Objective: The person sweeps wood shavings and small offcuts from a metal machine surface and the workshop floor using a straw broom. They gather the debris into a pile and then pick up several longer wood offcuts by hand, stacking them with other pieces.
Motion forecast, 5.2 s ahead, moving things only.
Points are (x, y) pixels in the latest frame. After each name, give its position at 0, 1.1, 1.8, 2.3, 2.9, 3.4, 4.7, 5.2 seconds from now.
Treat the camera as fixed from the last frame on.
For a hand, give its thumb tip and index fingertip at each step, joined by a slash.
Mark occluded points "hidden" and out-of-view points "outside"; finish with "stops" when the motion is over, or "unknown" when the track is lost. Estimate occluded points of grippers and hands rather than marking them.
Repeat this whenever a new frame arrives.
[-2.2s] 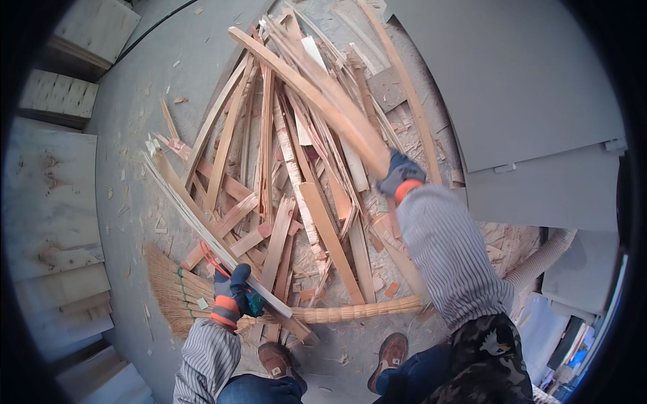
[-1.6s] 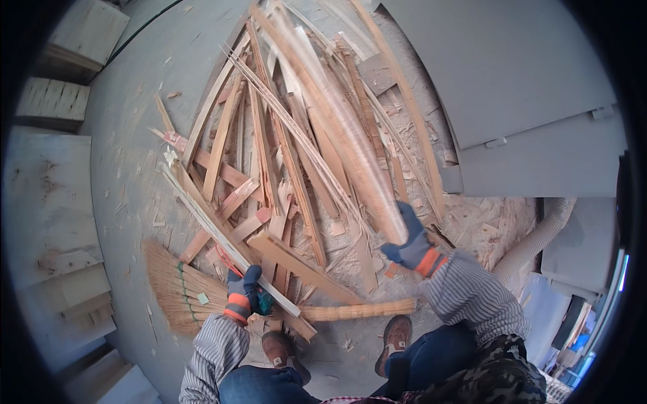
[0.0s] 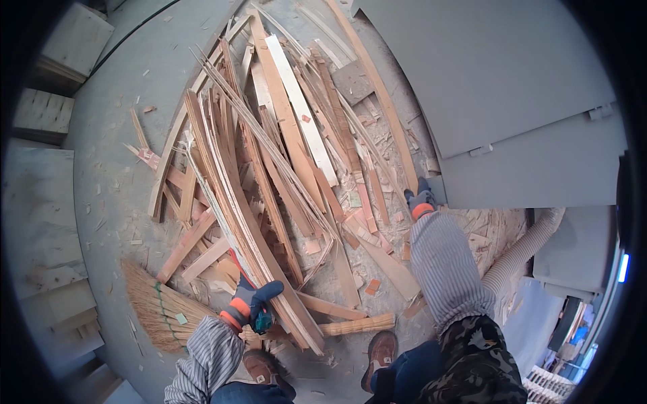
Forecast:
long narrow tan wood strip: (382, 93) (355, 148) (371, 133) (344, 113) stops
long flat tan wood slat: (286, 121) (286, 121) (286, 121) (294, 147) (296, 148) (287, 173) (309, 158) (309, 158)
pale cream wood slat: hidden hidden hidden hidden hidden hidden (305, 139) (287, 170)
right hand: (407, 185)/(419, 176) (391, 239)/(373, 246) (386, 222)/(396, 204) (309, 195)/(322, 188) (309, 195)/(322, 189) (289, 198)/(308, 189) (373, 212)/(357, 210) (344, 208)/(335, 236)

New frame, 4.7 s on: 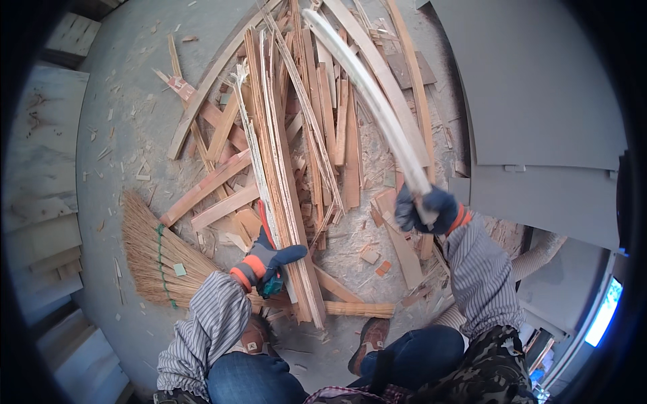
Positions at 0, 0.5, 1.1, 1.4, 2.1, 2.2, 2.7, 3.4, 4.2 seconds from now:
bundle of wood strips: (277, 182) (275, 185) (273, 186) (273, 183) (276, 182) (277, 183) (279, 184) (311, 193) (193, 224)
white wood slat: (402, 90) (402, 90) (402, 90) (402, 90) (377, 78) (357, 120) (275, 181) hidden hidden
pale cream wood slat: (376, 106) (335, 133) (347, 123) (338, 138) (332, 145) stops
teal tool with red loop: (271, 286) (270, 286) (270, 286) (269, 286) (271, 285) (272, 286) (277, 285) (300, 296) (235, 305)
left hand: (299, 249)/(289, 222) (298, 249)/(288, 224) (297, 248)/(287, 226) (295, 248)/(286, 226) (299, 248)/(287, 223) (301, 249)/(282, 217) (309, 248)/(281, 207) (331, 260)/(302, 225) (220, 277)/(243, 254)
right hand: (419, 195)/(402, 189) (380, 185)/(363, 210) (386, 192)/(389, 196) (372, 217)/(379, 201) (383, 183)/(389, 171) (361, 267)/(364, 250) (320, 235)/(312, 221) (317, 261)/(310, 253) (246, 298)/(257, 244)

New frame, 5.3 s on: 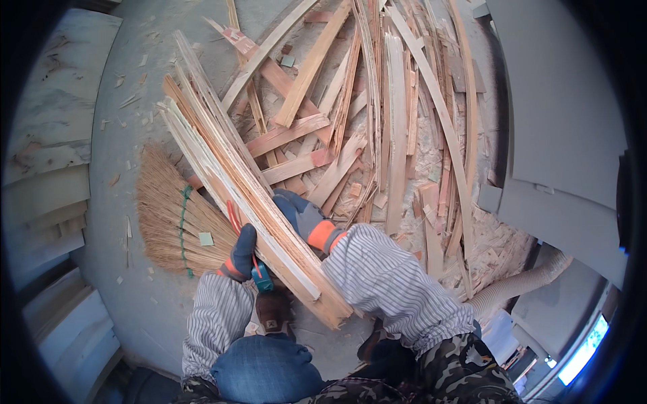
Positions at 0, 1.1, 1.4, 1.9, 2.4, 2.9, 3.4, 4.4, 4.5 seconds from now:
bundle of wood strips: (243, 192) (234, 208) (236, 214) (238, 218) (241, 216) (247, 201) (264, 171) (344, 328) (341, 377)
short tan wood slat: (311, 63) (346, 56) (380, 53) (386, 70) (386, 70) (386, 70) (386, 70) hidden hidden
pinkish splintered wood strip: (275, 76) (275, 76) (275, 76) (287, 77) (354, 80) (371, 103) stops
teal tool with red loop: (261, 277) (251, 278) (251, 278) (252, 278) (253, 276) (261, 271) (289, 257) outside outside
left hand: (246, 227)/(262, 211) (206, 233)/(235, 191) (208, 228)/(244, 188) (210, 224)/(246, 187) (213, 224)/(248, 185) (217, 217)/(253, 181) (257, 202)/(290, 187) (403, 387)/(392, 343) outside/(397, 376)
right hand: (276, 202)/(278, 189) (331, 129)/(320, 119) (416, 133)/(412, 119) (340, 149)/(349, 134) (413, 136)/(420, 126) (474, 220)/(478, 204) (306, 238)/(313, 187) (460, 396)/(452, 324) outside/(442, 372)

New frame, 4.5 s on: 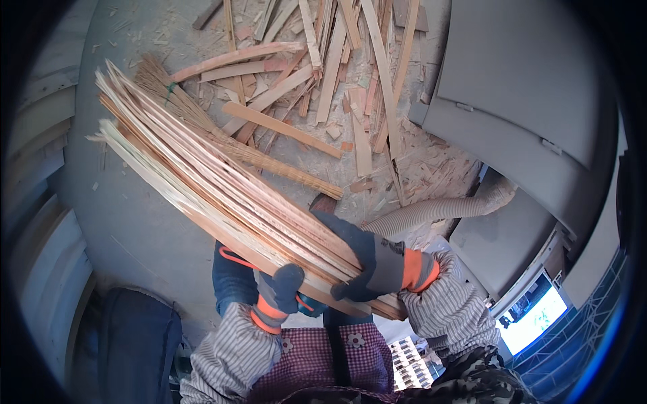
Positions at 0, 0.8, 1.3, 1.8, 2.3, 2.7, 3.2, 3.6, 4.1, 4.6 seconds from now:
bundle of wood strips: (233, 202) (361, 357) (372, 367) (385, 374) (434, 361) (440, 357) (437, 351) (443, 345) (444, 339) (453, 330)
teal tool with red loop: (310, 305) outside hidden hidden hidden hidden hidden hidden hidden hidden
left hand: (286, 268)/(292, 233) (370, 392)/(365, 362) (371, 386)/(360, 376) (374, 392)/(363, 385) (428, 383)/(418, 376) (429, 374)/(421, 370) (429, 361)/(424, 356) (436, 355)/(430, 350) (439, 345)/(434, 341) (450, 336)/(446, 332)
right hand: (336, 290)/(317, 214) outside/(381, 374) outside/(362, 383) outside/(368, 393) (414, 393)/(413, 380) (423, 385)/(420, 375) (424, 371)/(424, 363) (434, 362)/(432, 356) (438, 352)/(436, 347) (448, 340)/(446, 334)

